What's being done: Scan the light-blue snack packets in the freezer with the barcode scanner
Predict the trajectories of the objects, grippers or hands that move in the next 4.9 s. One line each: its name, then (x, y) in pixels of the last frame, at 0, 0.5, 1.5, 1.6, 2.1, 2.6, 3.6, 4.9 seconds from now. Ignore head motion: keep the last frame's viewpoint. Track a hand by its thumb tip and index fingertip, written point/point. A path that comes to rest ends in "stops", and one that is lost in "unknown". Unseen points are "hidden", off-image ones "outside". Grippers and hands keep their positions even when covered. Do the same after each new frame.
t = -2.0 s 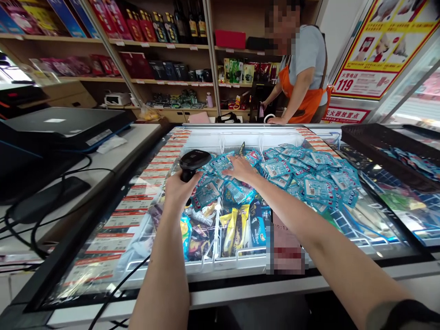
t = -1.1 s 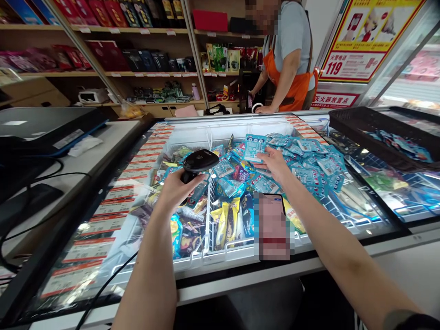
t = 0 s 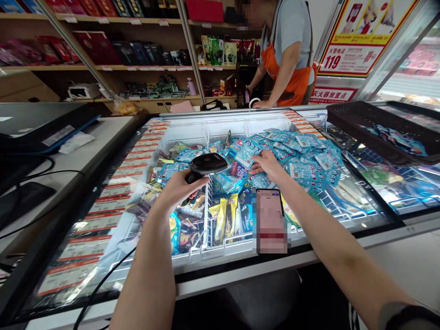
black handheld barcode scanner: (206, 166) (207, 165) (224, 157) (225, 160) (226, 159) (212, 154) (194, 153) (222, 162)
light-blue snack packet: (247, 153) (247, 152) (252, 148) (252, 148) (252, 147) (264, 140) hidden hidden
light-blue snack packet: hidden hidden hidden hidden hidden hidden (219, 163) (253, 151)
left hand: (210, 181)/(203, 184) (212, 178)/(205, 183) (230, 172)/(223, 173) (231, 173)/(224, 176) (232, 175)/(224, 177) (218, 167)/(212, 172) (204, 164)/(197, 170) (227, 177)/(218, 180)
right hand: (250, 157)/(256, 156) (251, 156)/(256, 157) (255, 151)/(261, 154) (255, 151)/(262, 154) (256, 151)/(261, 154) (268, 142)/(272, 146) (220, 167)/(220, 148) (260, 152)/(266, 152)

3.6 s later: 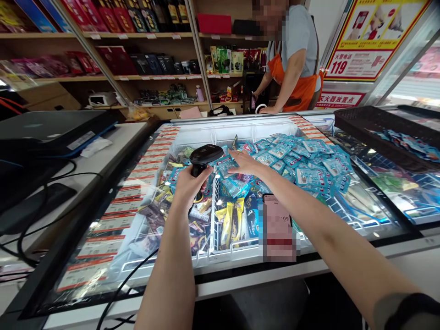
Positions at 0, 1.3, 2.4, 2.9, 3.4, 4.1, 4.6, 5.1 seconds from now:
black handheld barcode scanner: (205, 157) (232, 167) (234, 168) (200, 154) (184, 157) (154, 161) (164, 161) (183, 163)
light-blue snack packet: (227, 167) (261, 156) (263, 154) (279, 150) hidden hidden hidden hidden
light-blue snack packet: hidden hidden hidden hidden hidden hidden (195, 171) (223, 163)
left hand: (214, 168)/(207, 174) (236, 181)/(227, 184) (238, 182)/(230, 185) (212, 166)/(205, 170) (195, 172)/(189, 174) (170, 170)/(167, 176) (177, 170)/(173, 177) (192, 175)/(188, 180)
right hand: (228, 171)/(228, 152) (268, 156)/(274, 157) (269, 154)/(275, 155) (288, 149)/(293, 143) (282, 150)/(279, 149) (197, 190)/(190, 165) (185, 190)/(187, 171) (221, 159)/(222, 161)

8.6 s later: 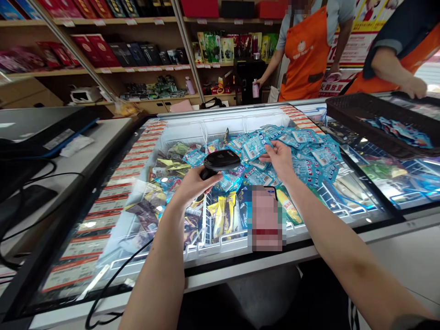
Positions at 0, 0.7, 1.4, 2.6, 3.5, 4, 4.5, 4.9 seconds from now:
black handheld barcode scanner: (220, 162) (193, 151) (190, 150) (209, 156) (215, 159) (199, 152) (182, 150) (176, 149)
light-blue snack packet: (255, 146) (286, 137) (285, 140) hidden hidden hidden hidden hidden
light-blue snack packet: hidden (228, 161) (228, 161) (250, 148) (257, 143) (282, 135) (279, 135) hidden
left hand: (223, 178)/(217, 179) (201, 165)/(195, 169) (198, 164)/(194, 168) (215, 172)/(208, 177) (218, 176)/(214, 178) (207, 166)/(201, 171) (193, 162)/(188, 168) (188, 161)/(184, 167)
right hand: (265, 145)/(266, 145) (291, 140)/(301, 132) (248, 149)/(245, 145) (260, 143)/(266, 148) (267, 141)/(272, 146) (289, 134)/(294, 132) (291, 135)/(294, 135) (258, 146)/(255, 147)

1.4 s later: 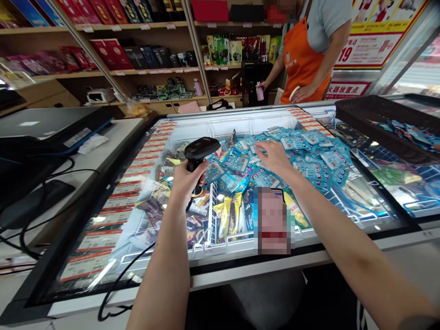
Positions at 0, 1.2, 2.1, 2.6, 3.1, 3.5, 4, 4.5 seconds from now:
black handheld barcode scanner: (201, 150) (219, 156) (224, 160) (209, 152) (193, 150) (187, 149) stops
light-blue snack packet: (236, 162) (259, 149) (266, 145) (291, 137) (287, 137) hidden hidden hidden
light-blue snack packet: hidden hidden hidden hidden (212, 170) (212, 170) (212, 170) (226, 163)
left hand: (208, 164)/(204, 168) (224, 172)/(216, 177) (227, 176)/(222, 178) (216, 166)/(210, 171) (203, 162)/(198, 167) (199, 161)/(194, 166) stops
right hand: (256, 150)/(253, 146) (269, 145)/(274, 149) (276, 143)/(280, 148) (298, 136)/(303, 134) (300, 137)/(303, 137) (267, 147)/(264, 148) (215, 176)/(206, 160) (229, 175)/(227, 156)

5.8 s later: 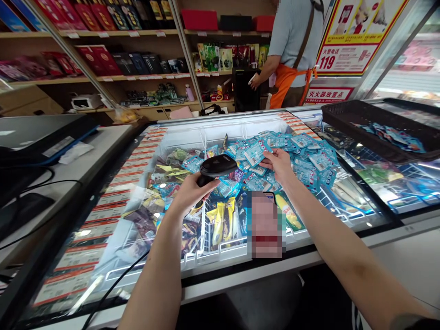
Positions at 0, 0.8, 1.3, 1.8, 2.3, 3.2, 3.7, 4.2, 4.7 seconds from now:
black handheld barcode scanner: (217, 168) (220, 170) (197, 159) (186, 158) (182, 158) (185, 159) (200, 161) (214, 167) (216, 168)
light-blue snack packet: (256, 152) (256, 153) (270, 148) (269, 150) hidden hidden hidden hidden hidden
light-blue snack packet: hidden hidden (219, 167) (219, 167) (219, 167) (229, 157) (252, 150) stops
left hand: (220, 183)/(212, 188) (222, 185)/(216, 188) (205, 173)/(199, 178) (196, 170)/(192, 175) (194, 169)/(191, 172) (196, 169)/(192, 173) (208, 173)/(203, 178) (217, 183)/(212, 186) (219, 184)/(214, 187)
right hand: (263, 152)/(269, 152) (262, 152)/(267, 153) (275, 148)/(276, 144) (276, 153)/(274, 148) (245, 158)/(242, 152) (229, 159)/(231, 148) (261, 148)/(264, 147) stops

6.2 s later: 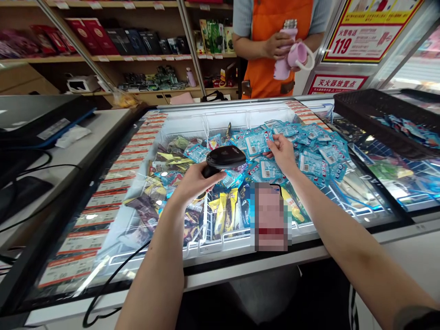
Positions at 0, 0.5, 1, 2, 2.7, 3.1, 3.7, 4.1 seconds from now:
black handheld barcode scanner: (224, 159) (224, 160) (199, 148) (164, 147) (168, 146) (203, 151) (214, 155) (220, 159)
light-blue snack packet: (257, 143) (258, 143) (274, 136) hidden hidden hidden hidden hidden
light-blue snack packet: (197, 153) (197, 153) (197, 153) (197, 153) (223, 145) (270, 139) (267, 140) (266, 141)
left hand: (227, 175)/(218, 179) (226, 176)/(218, 180) (207, 162)/(199, 169) (178, 157)/(173, 165) (181, 157)/(176, 165) (211, 165)/(203, 170) (220, 170)/(209, 177) (223, 175)/(215, 179)
right hand: (267, 140)/(268, 138) (268, 140)/(269, 138) (285, 131)/(288, 126) (212, 150)/(213, 147) (225, 155)/(230, 141) (273, 132)/(274, 141) (272, 134)/(275, 135) (270, 138)/(276, 138)

